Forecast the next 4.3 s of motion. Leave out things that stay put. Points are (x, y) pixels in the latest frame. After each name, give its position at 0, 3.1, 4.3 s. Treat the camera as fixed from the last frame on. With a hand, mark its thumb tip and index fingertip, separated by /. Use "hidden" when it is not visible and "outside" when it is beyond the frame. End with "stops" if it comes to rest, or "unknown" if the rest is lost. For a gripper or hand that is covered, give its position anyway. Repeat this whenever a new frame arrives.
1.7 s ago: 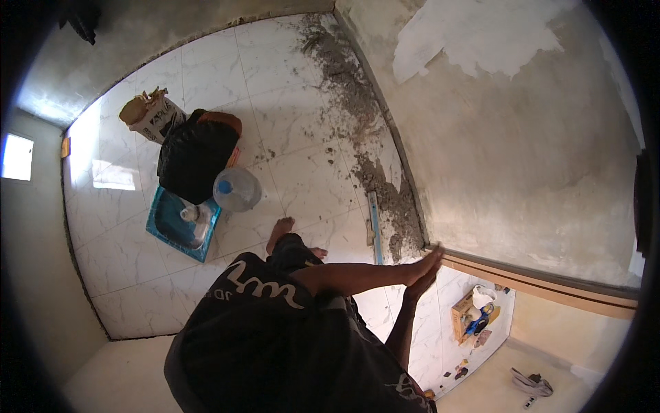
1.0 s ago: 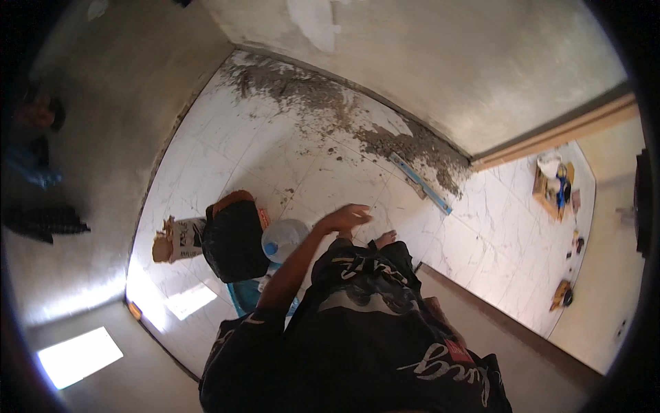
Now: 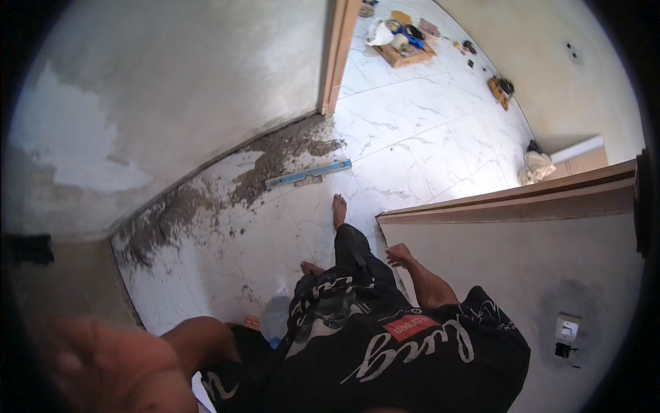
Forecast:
left hand: (101, 393)/(51, 321) outside (387, 43)/(385, 42)
right hand: (388, 253)/(388, 256) (386, 19)/(387, 22) (290, 32)/(291, 35)

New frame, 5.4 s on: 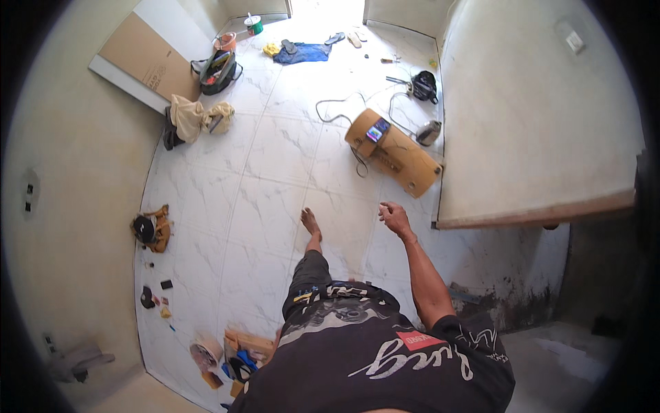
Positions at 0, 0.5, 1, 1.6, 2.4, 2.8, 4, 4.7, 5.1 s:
teal tape measure with yellow blade: hidden hidden outside outside hidden hidden (270, 31) (239, 68) (222, 103)
left hand: (285, 316)/(286, 316) (221, 124)/(222, 125) (253, 120)/(253, 121) outside outside (294, 1)/(295, 4) (270, 4)/(270, 8) (243, 50)/(249, 54) (291, 75)/(291, 78)
right hand: (383, 210)/(382, 208) (365, 220)/(364, 223) (360, 49)/(361, 53) (347, 56)/(347, 59) outside outside (270, 7)/(267, 14) (243, 42)/(245, 53) (226, 91)/(227, 96)

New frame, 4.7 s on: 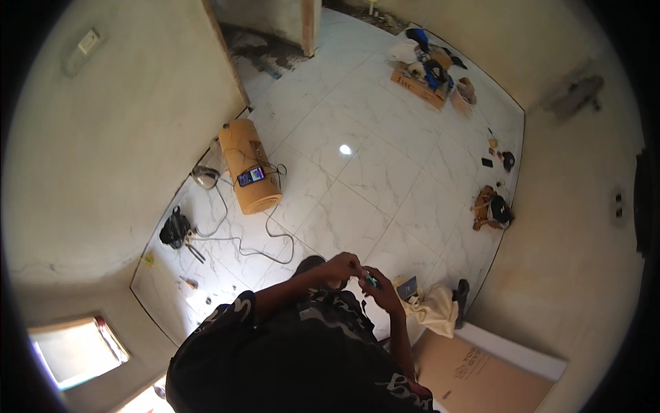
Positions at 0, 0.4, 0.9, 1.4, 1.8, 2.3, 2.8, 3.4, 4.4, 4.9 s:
teal tape measure with yellow blade: (370, 279) (402, 223) (409, 119) (370, 44) (330, 17) (286, 1) (257, 8) (249, 12) stops
left hand: (363, 273)/(355, 271) (321, 173)/(321, 178) (327, 50)/(326, 55) (271, 64)/(273, 68) (268, 53)/(269, 55) (265, 31)/(265, 34) (264, 38)/(265, 41) (258, 41)/(260, 44) stops
right hand: (360, 283)/(361, 272) (396, 226)/(396, 224) (406, 126)/(406, 131) (367, 53)/(367, 55) (336, 29)/(340, 30) (289, 7)/(292, 7) (267, 11)/(269, 10) (260, 11)/(261, 11) stops

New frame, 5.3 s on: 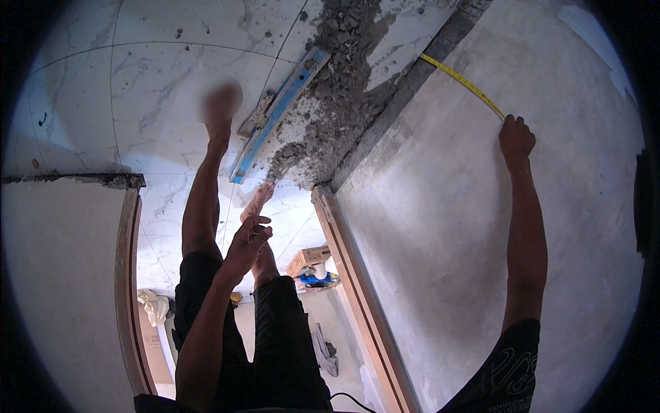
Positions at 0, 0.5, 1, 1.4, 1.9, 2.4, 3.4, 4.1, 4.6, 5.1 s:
teal tape measure with yellow blade: (507, 129) (508, 129) (507, 129) (506, 128) (470, 192) (405, 234) (394, 232) (391, 244) (457, 188) (562, 56)
left hand: (270, 231)/(269, 225) (271, 230)/(269, 225) (269, 229)/(268, 224) (268, 229)/(267, 224) (269, 227)/(269, 219) (271, 234)/(272, 227) (278, 235)/(278, 225) (246, 214)/(249, 203) (99, 198)/(104, 193) outside
right hand: (508, 126)/(510, 126) (509, 125)/(511, 126) (508, 125)/(509, 125) (507, 123)/(509, 124) (471, 183)/(473, 185) (405, 219)/(410, 222) (393, 222)/(401, 217) (391, 231)/(395, 234) (465, 165)/(462, 170) (562, 41)/(562, 45)

